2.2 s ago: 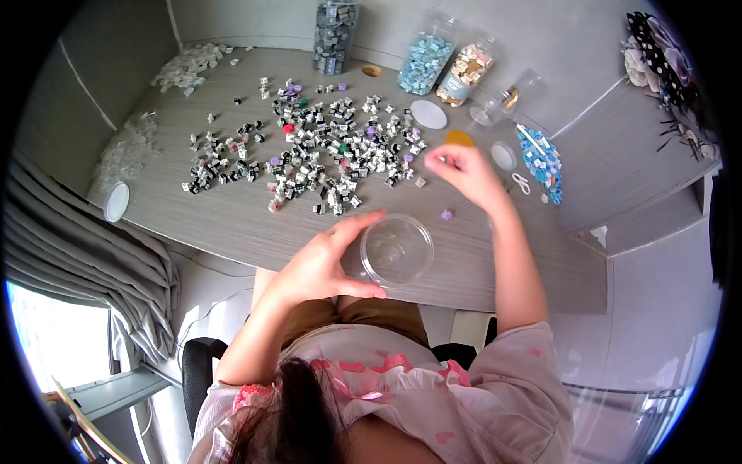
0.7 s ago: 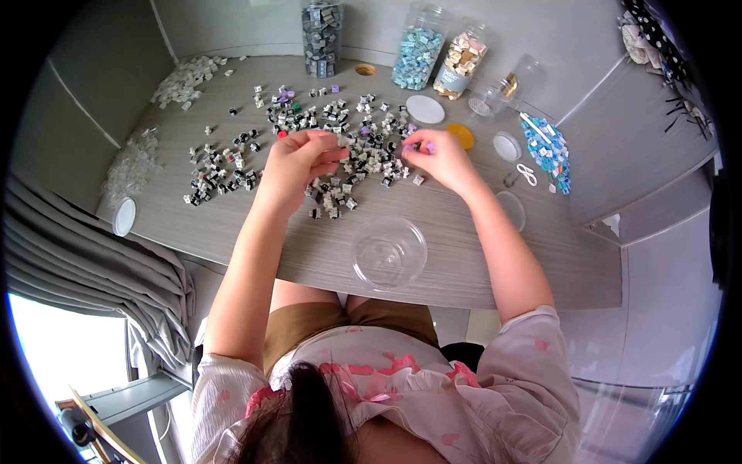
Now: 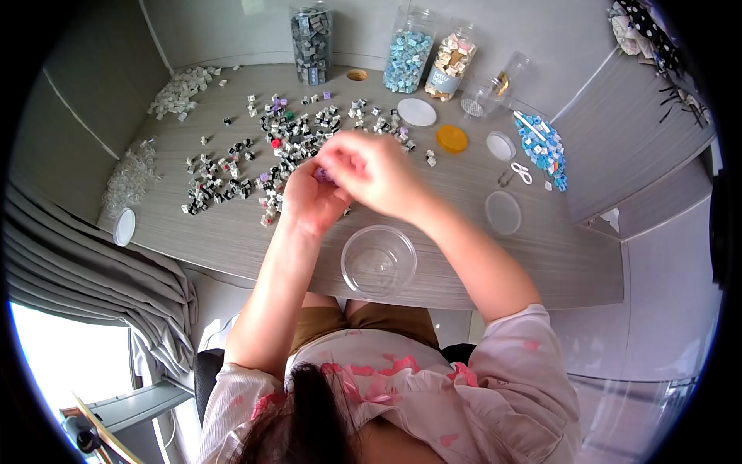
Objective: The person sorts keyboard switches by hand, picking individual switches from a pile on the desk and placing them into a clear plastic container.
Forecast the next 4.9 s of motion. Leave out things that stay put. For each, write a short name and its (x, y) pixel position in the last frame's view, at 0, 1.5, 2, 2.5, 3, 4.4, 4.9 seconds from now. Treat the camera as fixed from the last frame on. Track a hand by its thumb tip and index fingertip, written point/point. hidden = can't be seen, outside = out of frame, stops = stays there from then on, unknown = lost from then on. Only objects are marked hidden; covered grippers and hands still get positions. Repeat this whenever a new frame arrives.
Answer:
clear plastic container: (378, 262) (378, 262) (378, 262) (378, 262) (377, 263) (374, 252) (365, 248)
purple keyboard switch: (323, 176) (383, 249) (391, 266) (391, 270) (392, 274) (385, 262) (379, 255)
purple keyboard switch: (398, 159) (398, 159) (398, 159) (425, 158) (425, 154) hidden hidden
left hand: (318, 158)/(335, 147) (378, 161)/(377, 161) (369, 236)/(368, 227) (404, 274)/(405, 261) (393, 306)/(365, 217) (379, 303)/(365, 215) (377, 293)/(352, 209)
right hand: (329, 160)/(326, 156) (387, 248)/(379, 242) (413, 129)/(412, 127) (428, 163)/(433, 153) (425, 159)/(428, 150) (413, 101)/(411, 99) (401, 111)/(400, 112)

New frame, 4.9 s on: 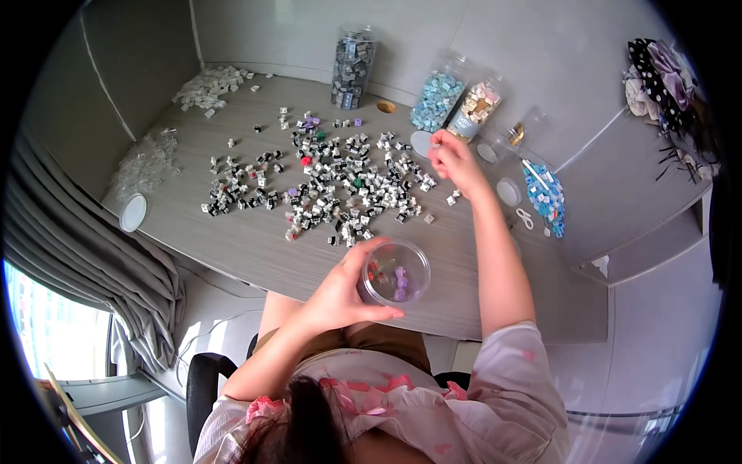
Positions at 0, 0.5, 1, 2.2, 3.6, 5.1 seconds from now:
clear plastic container: (394, 274) (388, 266) (380, 268) (372, 270) (371, 273) (332, 274)
purple keyboard switch: (357, 122) (357, 122) (356, 107) hidden hidden hidden
left hand: (396, 316)/(382, 237) (396, 306)/(373, 233) (391, 309)/(374, 233) (386, 308)/(373, 234) (386, 311)/(372, 236) (358, 311)/(316, 241)
right hand: (432, 151)/(430, 151) (374, 173)/(369, 169) (355, 111)/(355, 111) (303, 119)/(322, 121) (303, 124)/(313, 123) (317, 246)/(309, 241)

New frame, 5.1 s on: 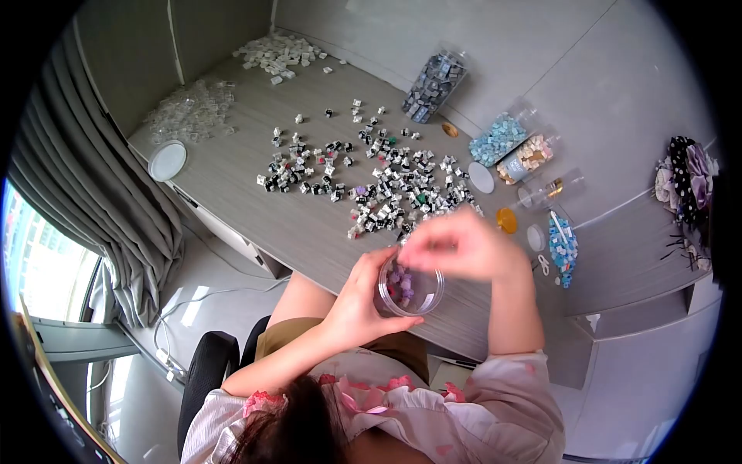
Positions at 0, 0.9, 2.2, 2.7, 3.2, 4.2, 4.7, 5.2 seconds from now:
purple keyboard switch: (361, 190) (361, 190) (359, 189) (411, 172) (390, 199) hidden hidden hidden
right hand: (414, 259)/(404, 251) (382, 168)/(391, 155) (363, 194)/(361, 182) (410, 154)/(397, 169) (374, 206)/(373, 196) (363, 241)/(355, 227) (362, 209)/(367, 204) (376, 216)/(368, 208)

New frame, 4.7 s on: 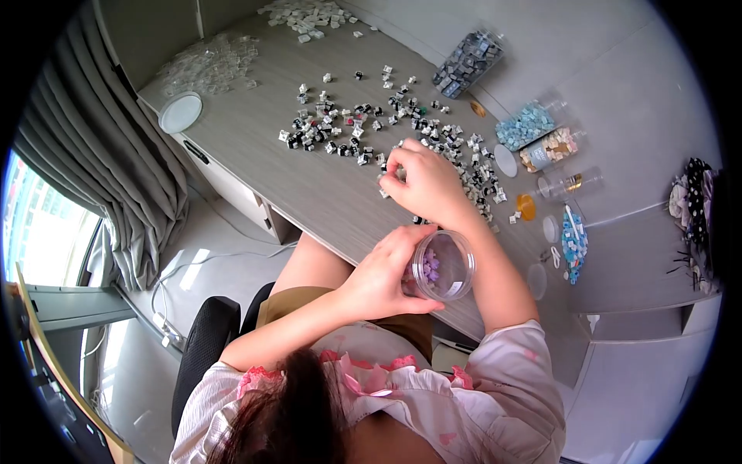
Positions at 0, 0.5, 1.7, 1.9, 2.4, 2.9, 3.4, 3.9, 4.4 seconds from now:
left hand: (436, 307)/(434, 226) (437, 306)/(433, 226) (306, 133)/(312, 128) (341, 121)/(339, 105) (331, 91)/(321, 94) (296, 99)/(298, 100) (308, 124)/(308, 115) (325, 64)/(330, 69) (487, 268)/(487, 262)
right hand: (392, 176)/(397, 172) (406, 184)/(398, 175) (366, 121)/(372, 111) (366, 117)/(371, 111) (382, 72)/(372, 76) (333, 114)/(319, 108) (405, 54)/(404, 78) (441, 261)/(445, 253) (497, 280)/(497, 277)

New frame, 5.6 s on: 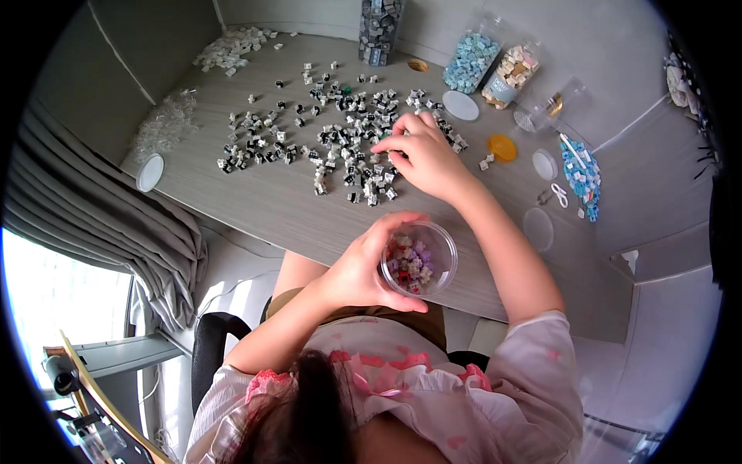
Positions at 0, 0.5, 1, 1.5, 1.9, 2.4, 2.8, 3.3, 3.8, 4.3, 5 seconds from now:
red keyboard switch: (398, 275) (402, 272) (402, 272) (401, 272) (401, 272) (401, 272) (408, 263) stops
left hand: (421, 310)/(415, 215) (401, 314)/(397, 204) (326, 185)/(312, 176) (407, 266)/(422, 227) (414, 308)/(424, 280) (416, 300)/(408, 212) (418, 297)/(408, 200) (404, 191)/(410, 153) (380, 187)/(374, 143) (399, 202)/(409, 182) (298, 120)/(289, 143)
right hand: (393, 156)/(381, 152) (425, 183)/(415, 170) (416, 198)/(407, 186) (455, 129)/(449, 130) (465, 112)/(465, 112) (488, 105)/(487, 110) (486, 128)/(481, 141) (471, 139)/(480, 118) (469, 141)/(473, 124) (475, 143)/(470, 138) (507, 142)/(503, 141)

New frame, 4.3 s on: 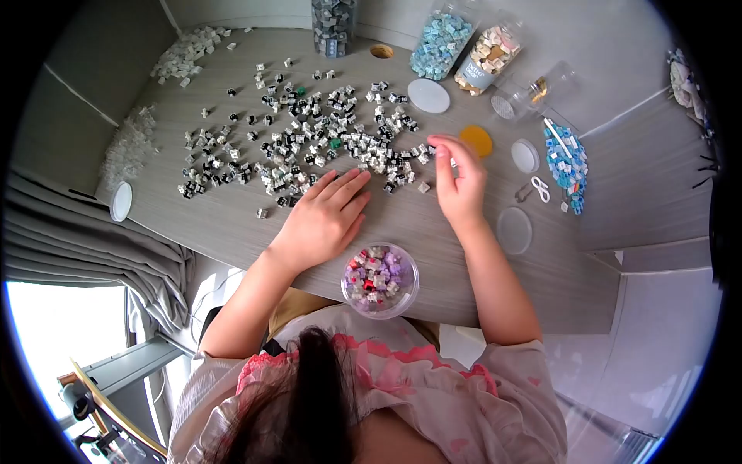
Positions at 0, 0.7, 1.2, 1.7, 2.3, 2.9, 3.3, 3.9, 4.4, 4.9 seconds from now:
green keyboard switch: (334, 143) (334, 143) (334, 143) (330, 144) (337, 114) (329, 136) (324, 153) hidden hidden hidden
light blue and white switch: hidden hidden hidden hidden hidden hidden hidden (267, 170) (359, 153) outside
left hand: (356, 218)/(366, 197) (243, 145)/(239, 168) (167, 202)/(186, 216) (163, 228)/(173, 231) (165, 224)/(176, 225) (166, 221)/(176, 221) (178, 210)/(190, 212) (176, 209)/(189, 212) (176, 212)/(191, 214) (193, 203)/(206, 214)
right hand: (438, 149)/(434, 143) (477, 145)/(473, 142) (466, 152)/(463, 141) (338, 144)/(326, 137) (342, 125)/(340, 114) (296, 186)/(308, 177) (304, 122)/(294, 131) (273, 181)/(276, 168) (359, 145)/(357, 164) outside

